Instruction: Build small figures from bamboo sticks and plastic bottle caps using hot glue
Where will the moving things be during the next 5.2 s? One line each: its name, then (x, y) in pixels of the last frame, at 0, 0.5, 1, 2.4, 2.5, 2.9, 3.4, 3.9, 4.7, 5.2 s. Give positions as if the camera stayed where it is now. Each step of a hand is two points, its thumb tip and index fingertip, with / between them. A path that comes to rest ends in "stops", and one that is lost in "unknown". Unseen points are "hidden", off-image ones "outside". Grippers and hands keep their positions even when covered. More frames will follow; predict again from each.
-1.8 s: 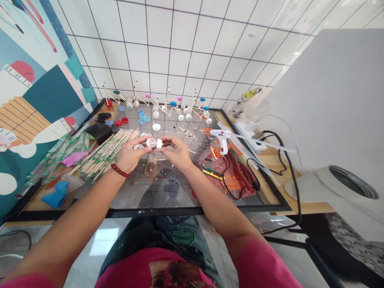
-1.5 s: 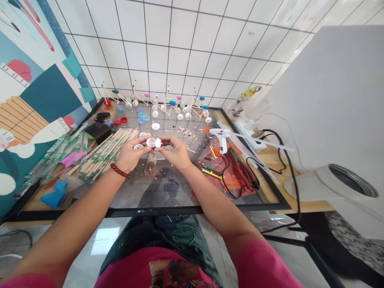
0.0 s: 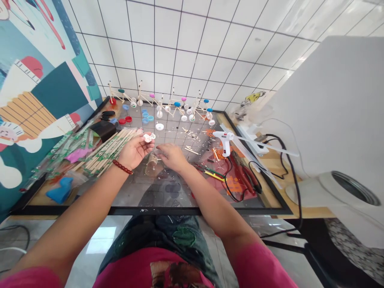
white hot glue gun: (225, 141) (225, 141) (225, 141) (188, 139) (186, 142) (181, 146) (180, 148) (178, 149) (191, 139) (188, 141)
white plastic bottle cap: (157, 150) (160, 145) (164, 152) (156, 141) (156, 141) (157, 142) (158, 144) (157, 146) (153, 139) (152, 137)
white plastic bottle cap: (148, 138) (147, 152) (148, 148) (151, 151) hidden hidden hidden hidden hidden hidden
left hand: (146, 138)/(149, 134) (156, 147)/(155, 143) (154, 147)/(153, 143) (162, 144)/(160, 139) (163, 145)/(160, 137) (165, 147)/(161, 137) (160, 149)/(159, 140) (161, 149)/(160, 142) (159, 144)/(155, 136) (158, 141)/(154, 135)
right hand: (158, 154)/(154, 147) (157, 150)/(155, 142) (166, 155)/(167, 148) (184, 148)/(183, 144) (183, 150)/(181, 147) (178, 155)/(175, 151) (178, 156)/(173, 154) (177, 157)/(172, 152) (186, 147)/(186, 145) (184, 149)/(182, 148)

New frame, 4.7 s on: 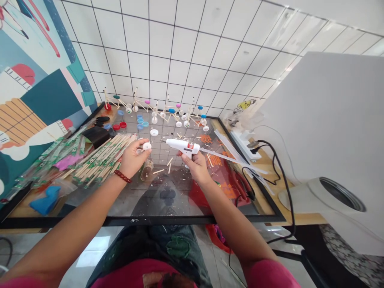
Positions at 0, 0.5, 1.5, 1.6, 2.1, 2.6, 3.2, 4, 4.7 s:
white hot glue gun: (184, 146) (181, 149) (176, 152) (176, 152) (175, 153) (196, 140) (206, 142) stops
white plastic bottle cap: (147, 146) (146, 143) (150, 147) (152, 147) (153, 149) (140, 140) (147, 145) (153, 150) (160, 152)
white plastic bottle cap: hidden hidden (143, 156) (144, 156) (146, 159) (136, 150) (141, 155) (144, 159) (151, 159)
left hand: (153, 151)/(149, 142) (151, 148)/(148, 141) (150, 146)/(151, 144) (152, 147)/(152, 144) (157, 151)/(153, 146) (145, 139)/(141, 139) (150, 145)/(148, 141) (153, 146)/(155, 145) (158, 152)/(150, 152)
right hand: (179, 154)/(180, 152) (177, 156)/(176, 154) (173, 160)/(170, 155) (172, 160)/(169, 155) (171, 162)/(168, 157) (190, 148)/(188, 146) (201, 146)/(200, 142) (152, 159)/(152, 143) (159, 158)/(154, 148)

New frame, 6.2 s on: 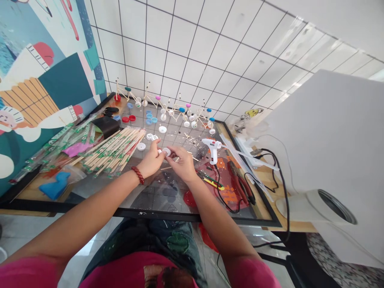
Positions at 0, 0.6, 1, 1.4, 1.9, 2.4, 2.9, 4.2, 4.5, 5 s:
white plastic bottle cap: (166, 152) (165, 152) (166, 153) (165, 149) (161, 143) (162, 141) (162, 144) (167, 149) stops
white plastic bottle cap: hidden hidden hidden hidden (160, 148) (164, 146) (168, 148) stops
left hand: (166, 152)/(162, 139) (164, 154)/(164, 141) (167, 157)/(167, 145) (173, 152)/(171, 151) (162, 138)/(165, 143) (164, 143)/(167, 142) (165, 141)/(164, 142) (172, 152)/(170, 147) (174, 154)/(169, 147) (173, 158)/(168, 144)
right hand: (164, 156)/(163, 149) (165, 157)/(163, 150) (168, 158)/(163, 153) (170, 157)/(162, 147) (158, 153)/(158, 154) (163, 150)/(164, 150) (169, 151)/(168, 151) (172, 151)/(173, 154) (170, 152)/(172, 154) (170, 149)/(168, 150)

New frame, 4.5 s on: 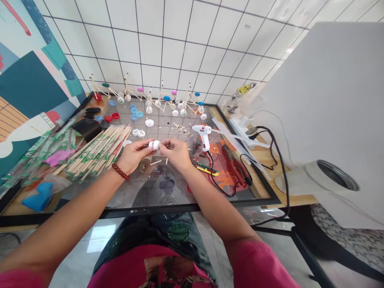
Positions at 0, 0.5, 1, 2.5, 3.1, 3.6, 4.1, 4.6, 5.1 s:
left hand: (157, 147)/(155, 141) (158, 152)/(153, 138) (157, 145)/(154, 145) (157, 146)/(156, 147) (157, 144)/(157, 148) (150, 137)/(146, 141) (156, 148)/(154, 140) stops
right hand: (156, 145)/(159, 147) (156, 143)/(156, 144) (155, 149)/(150, 144) (151, 152)/(152, 143) (151, 151)/(154, 143) (155, 147)/(158, 137) (153, 151)/(153, 139) (158, 144)/(156, 145) (154, 150)/(150, 136)

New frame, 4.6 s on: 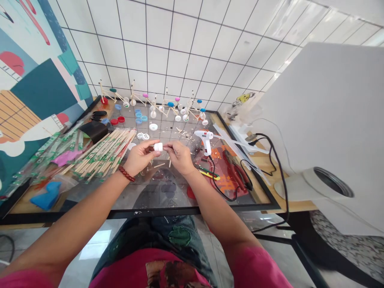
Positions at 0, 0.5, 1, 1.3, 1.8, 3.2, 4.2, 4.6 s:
left hand: (162, 153)/(160, 143) (163, 152)/(159, 144) (164, 154)/(161, 147) (164, 156)/(161, 149) (158, 141)/(157, 154) (162, 149)/(160, 148) (164, 152)/(162, 150) (162, 151)/(159, 148)
right hand: (162, 147)/(160, 148) (158, 153)/(155, 139) (159, 153)/(153, 145) (161, 154)/(154, 148) (152, 160)/(154, 140) (159, 160)/(161, 144) (160, 156)/(158, 151) (162, 155)/(160, 148)

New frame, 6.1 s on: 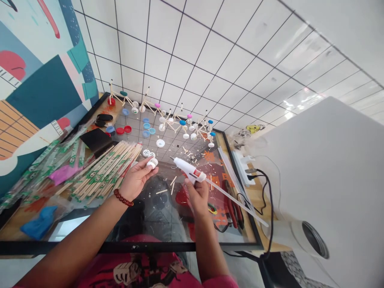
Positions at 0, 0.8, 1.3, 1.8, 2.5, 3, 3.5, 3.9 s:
white hot glue gun: (190, 170) (183, 179) stops
left hand: (155, 165)/(154, 157) (161, 171)/(155, 164) (161, 169)/(154, 164) (161, 170)/(154, 164) (161, 169)/(154, 165) (159, 168)/(153, 165) stops
right hand: (184, 179)/(185, 173) (181, 186)/(180, 177) (181, 187)/(180, 178) stops

